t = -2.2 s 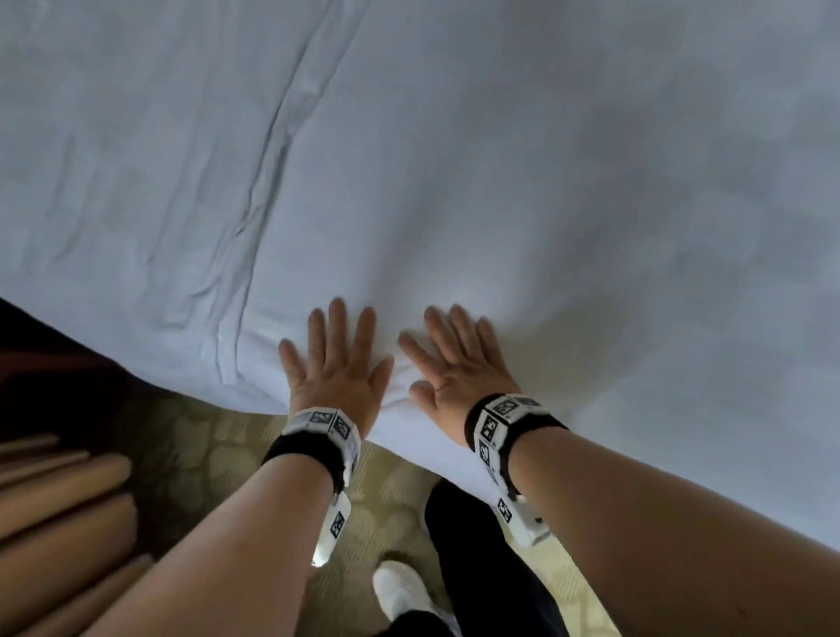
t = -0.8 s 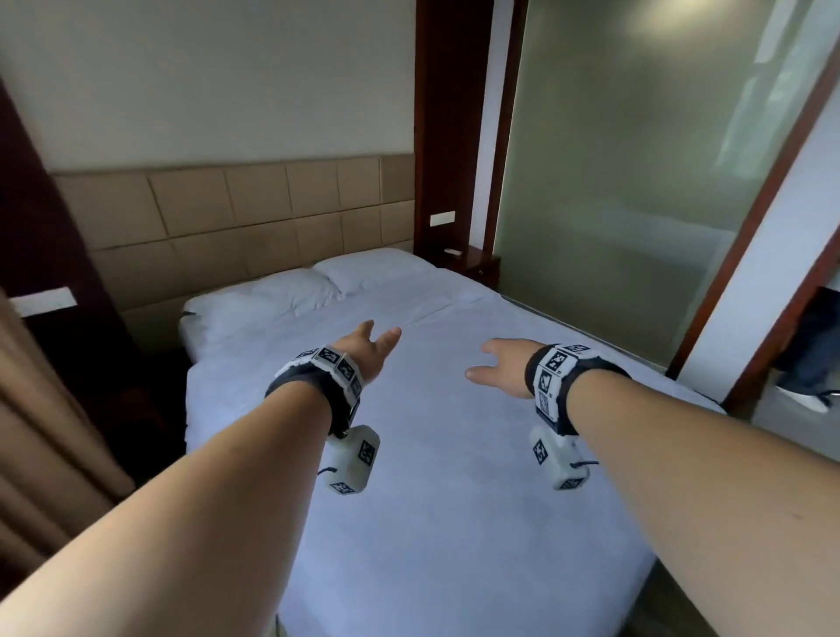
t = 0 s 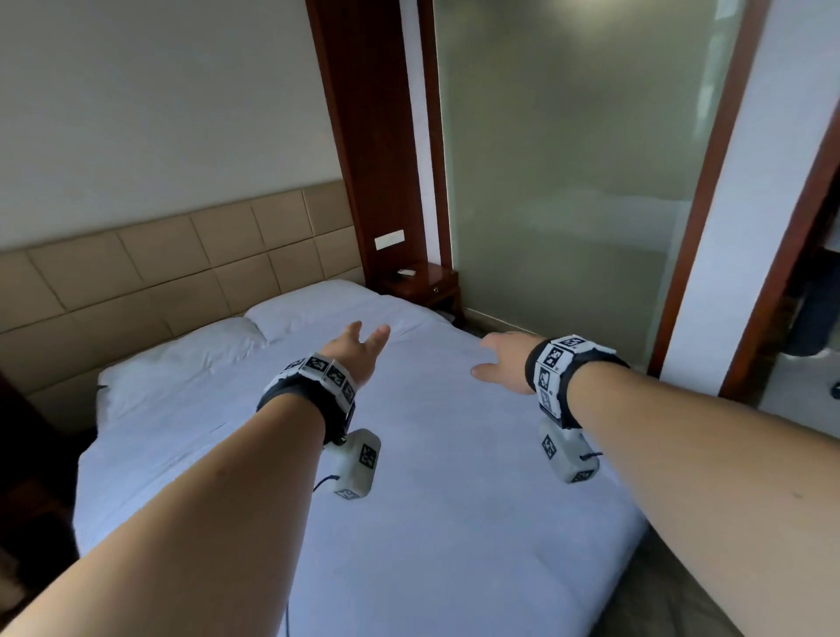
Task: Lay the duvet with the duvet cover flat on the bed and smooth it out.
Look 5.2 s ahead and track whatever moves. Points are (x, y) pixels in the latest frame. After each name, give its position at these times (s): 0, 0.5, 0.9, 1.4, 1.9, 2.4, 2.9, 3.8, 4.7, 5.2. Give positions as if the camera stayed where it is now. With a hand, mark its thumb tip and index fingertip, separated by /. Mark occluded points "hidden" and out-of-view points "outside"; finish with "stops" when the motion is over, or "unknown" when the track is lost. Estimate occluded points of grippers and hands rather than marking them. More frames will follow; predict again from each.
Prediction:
white checkered duvet: (413, 466) (413, 466) (413, 466) (413, 466) (413, 466) (413, 466) (413, 466) (413, 466) (380, 315) (396, 310)
left hand: (384, 326)/(359, 321) (504, 282)/(474, 286) (584, 228)/(564, 237) (582, 243)/(569, 240) (556, 221)/(542, 217) (511, 215)/(495, 223) (451, 235)/(451, 247) (388, 317)/(400, 337) (379, 318)/(371, 323) (399, 315)/(393, 324)
right hand: (471, 368)/(487, 344) (579, 311)/(582, 304) (652, 251)/(653, 245) (657, 224)/(648, 225) (605, 213)/(599, 214) (540, 210)/(534, 214) (468, 223)/(459, 226) (369, 298)/(361, 304) (359, 313)/(348, 319) (395, 316)/(382, 323)

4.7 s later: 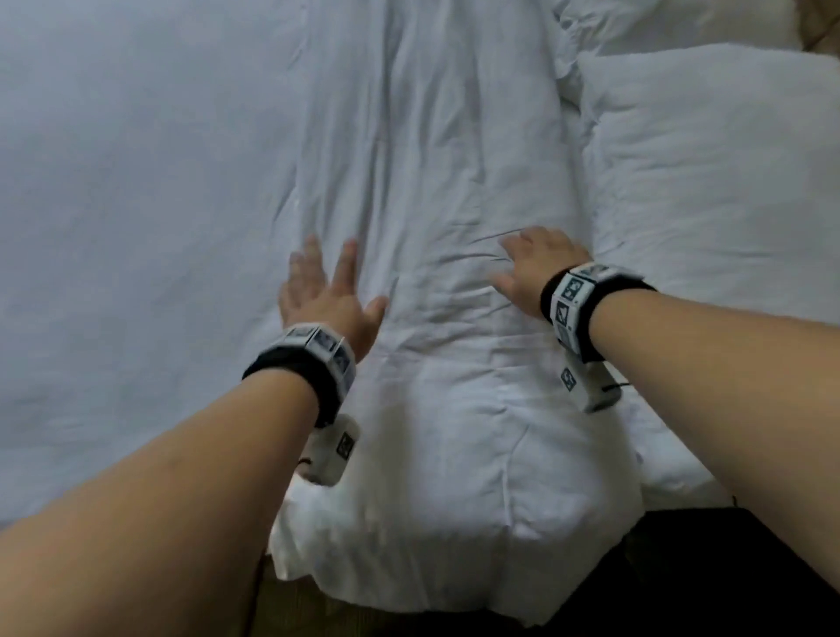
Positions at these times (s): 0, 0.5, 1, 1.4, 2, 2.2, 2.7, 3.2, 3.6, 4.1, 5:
white checkered duvet: (276, 223) (301, 312) (225, 270) (330, 251) (330, 309) (316, 318) (306, 337) (171, 229) (171, 229) (12, 251) (22, 253)
left hand: (383, 295)/(349, 237) (427, 429)/(406, 378) (384, 512)/(373, 474) (434, 319)/(404, 269) (426, 443)/(381, 401) (407, 476)/(369, 427) (460, 480)/(424, 417) (264, 526)/(231, 449) (88, 475)/(50, 435) outside outside
right hand: (492, 271)/(503, 239) (451, 422)/(458, 365) (501, 541)/(527, 525) (568, 304)/(604, 304) (568, 411)/(595, 433) (597, 481)/(623, 486) (509, 458)/(537, 409) (425, 477)/(446, 454) (179, 416)/(198, 354) (20, 620)/(73, 590) outside

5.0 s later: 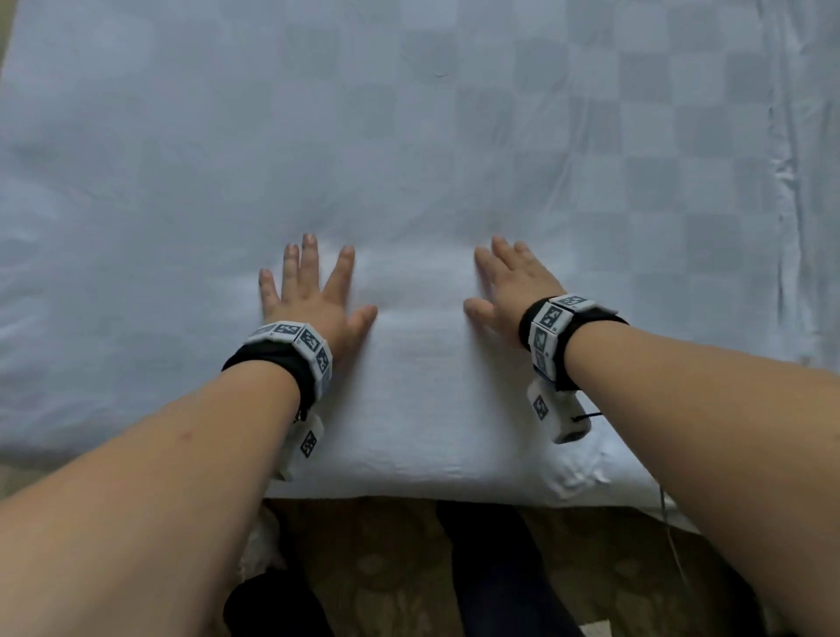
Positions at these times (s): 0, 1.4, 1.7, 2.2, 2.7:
white checkered duvet: (433, 184) (588, 291) (449, 283) (265, 264) (132, 256)
left hand: (372, 304)/(346, 247) (514, 501)/(553, 471) (349, 576)/(394, 541) (154, 480)/(210, 436) outside/(24, 402)
right hand: (468, 300)/(481, 248) (668, 525)/(667, 520) (499, 467)/(550, 443) (302, 414)/(329, 374) (60, 526)/(113, 495)

